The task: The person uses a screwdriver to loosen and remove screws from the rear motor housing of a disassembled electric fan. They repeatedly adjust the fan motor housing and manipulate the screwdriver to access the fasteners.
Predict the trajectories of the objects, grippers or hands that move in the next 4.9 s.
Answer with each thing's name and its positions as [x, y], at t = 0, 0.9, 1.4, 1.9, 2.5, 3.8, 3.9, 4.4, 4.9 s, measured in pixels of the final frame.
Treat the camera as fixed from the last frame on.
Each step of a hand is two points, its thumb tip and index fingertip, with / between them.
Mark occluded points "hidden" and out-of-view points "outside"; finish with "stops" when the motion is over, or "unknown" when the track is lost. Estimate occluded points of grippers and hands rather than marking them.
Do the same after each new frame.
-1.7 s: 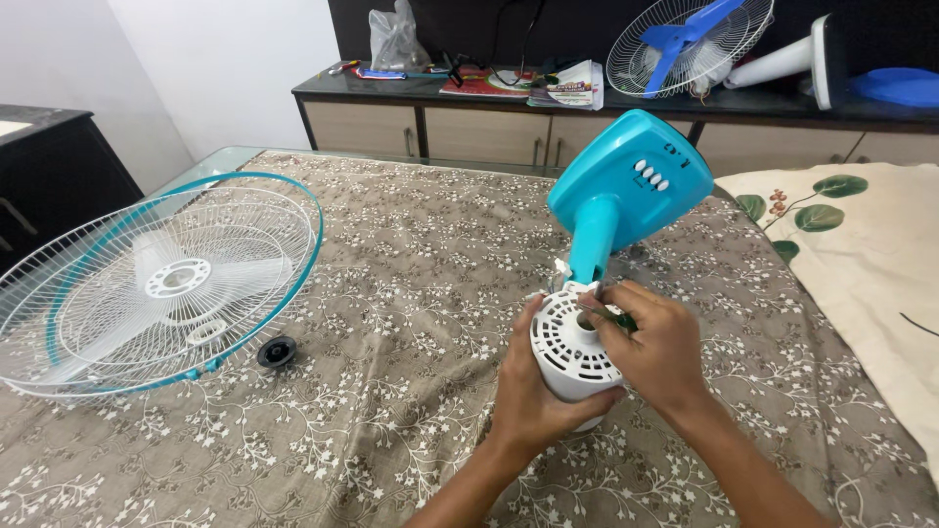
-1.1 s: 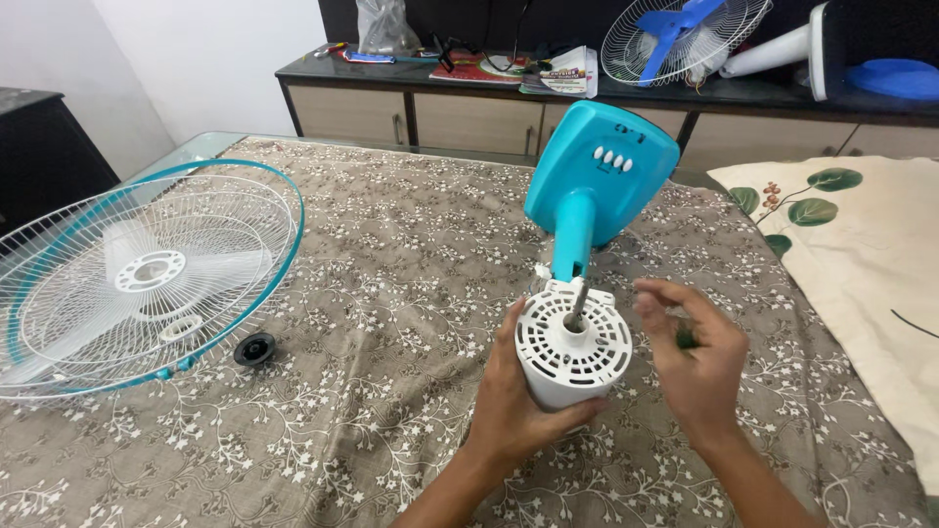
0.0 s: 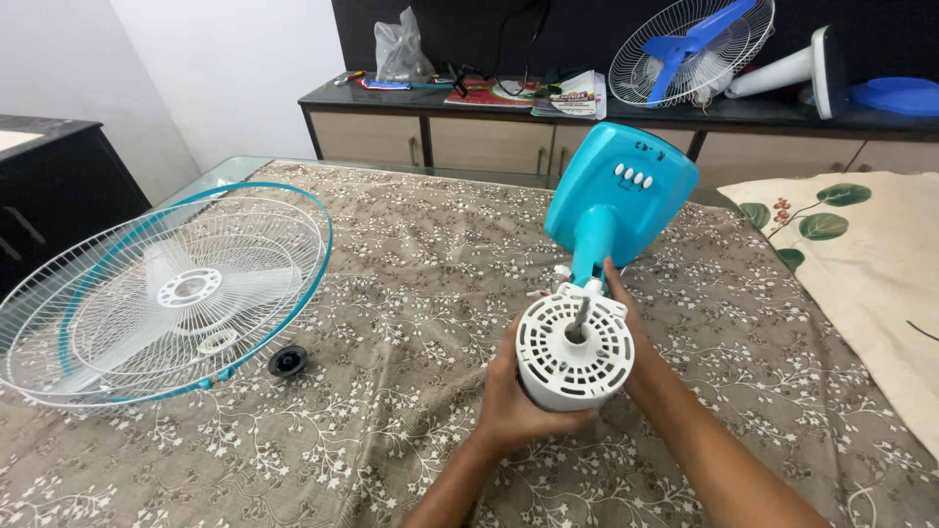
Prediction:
turquoise fan body with white motor housing: [590, 255] [676, 342] [685, 346] [676, 354] [692, 361] [703, 344] stops
green-handled screwdriver: [664, 355] [668, 361] [675, 369] [664, 375] [685, 382] [674, 364] stops
left hand: [590, 415]/[543, 305] [512, 386]/[504, 312] [538, 392]/[518, 297] [535, 392]/[520, 292] [556, 409]/[517, 293] [536, 379]/[516, 309] [536, 379]/[516, 311] [533, 387]/[511, 305] [535, 389]/[512, 303]
right hand: [606, 264]/[564, 285] [655, 321]/[633, 342] [653, 331]/[638, 349] [633, 342]/[633, 367] [654, 350]/[646, 361] [652, 340]/[646, 350] stops

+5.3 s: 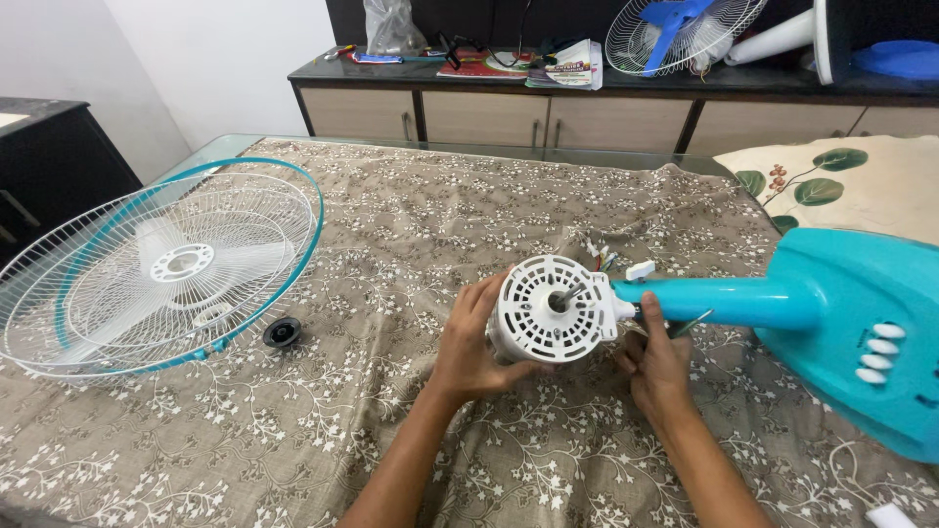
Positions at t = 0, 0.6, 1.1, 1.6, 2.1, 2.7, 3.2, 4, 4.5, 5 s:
turquoise fan body with white motor housing: [693, 301] [682, 320] [684, 319] [662, 316] [653, 315] [619, 300] [619, 300] [629, 272] [639, 269] [636, 266]
green-handled screwdriver: [685, 329] [679, 338] [669, 342] [657, 348] [616, 341] [553, 330] [584, 311] [627, 284] [621, 281] [616, 278]
small metal screw: hidden hidden hidden hidden hidden [508, 300] [586, 272] hidden hidden hidden
left hand: [545, 368]/[510, 276] [545, 364]/[509, 276] [464, 279]/[440, 253] [368, 293]/[358, 300] [413, 274]/[414, 266] [499, 308]/[493, 266] [534, 345]/[484, 254] [556, 371]/[519, 268] [548, 363]/[525, 269] [547, 365]/[521, 269]
right hand: [649, 299]/[650, 308] [640, 301]/[638, 323] [652, 305]/[635, 338] [640, 315]/[624, 352] [614, 327]/[610, 355] [525, 324]/[508, 291] [593, 282]/[594, 264] [596, 310]/[597, 291] stops

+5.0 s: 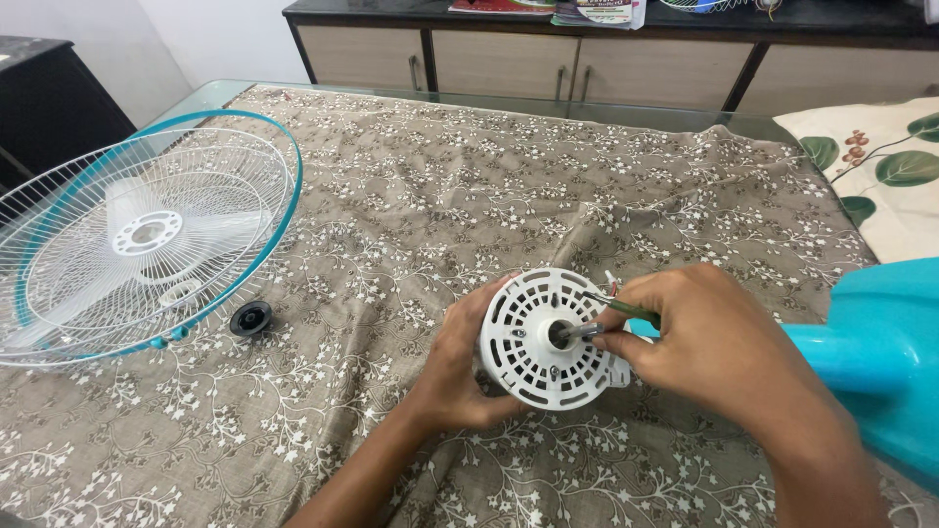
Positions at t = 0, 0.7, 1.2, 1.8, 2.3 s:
right hand: [601, 351]/[605, 326] [592, 356]/[588, 334] [594, 358]/[597, 336] [585, 352]/[587, 306] [588, 357]/[599, 327]

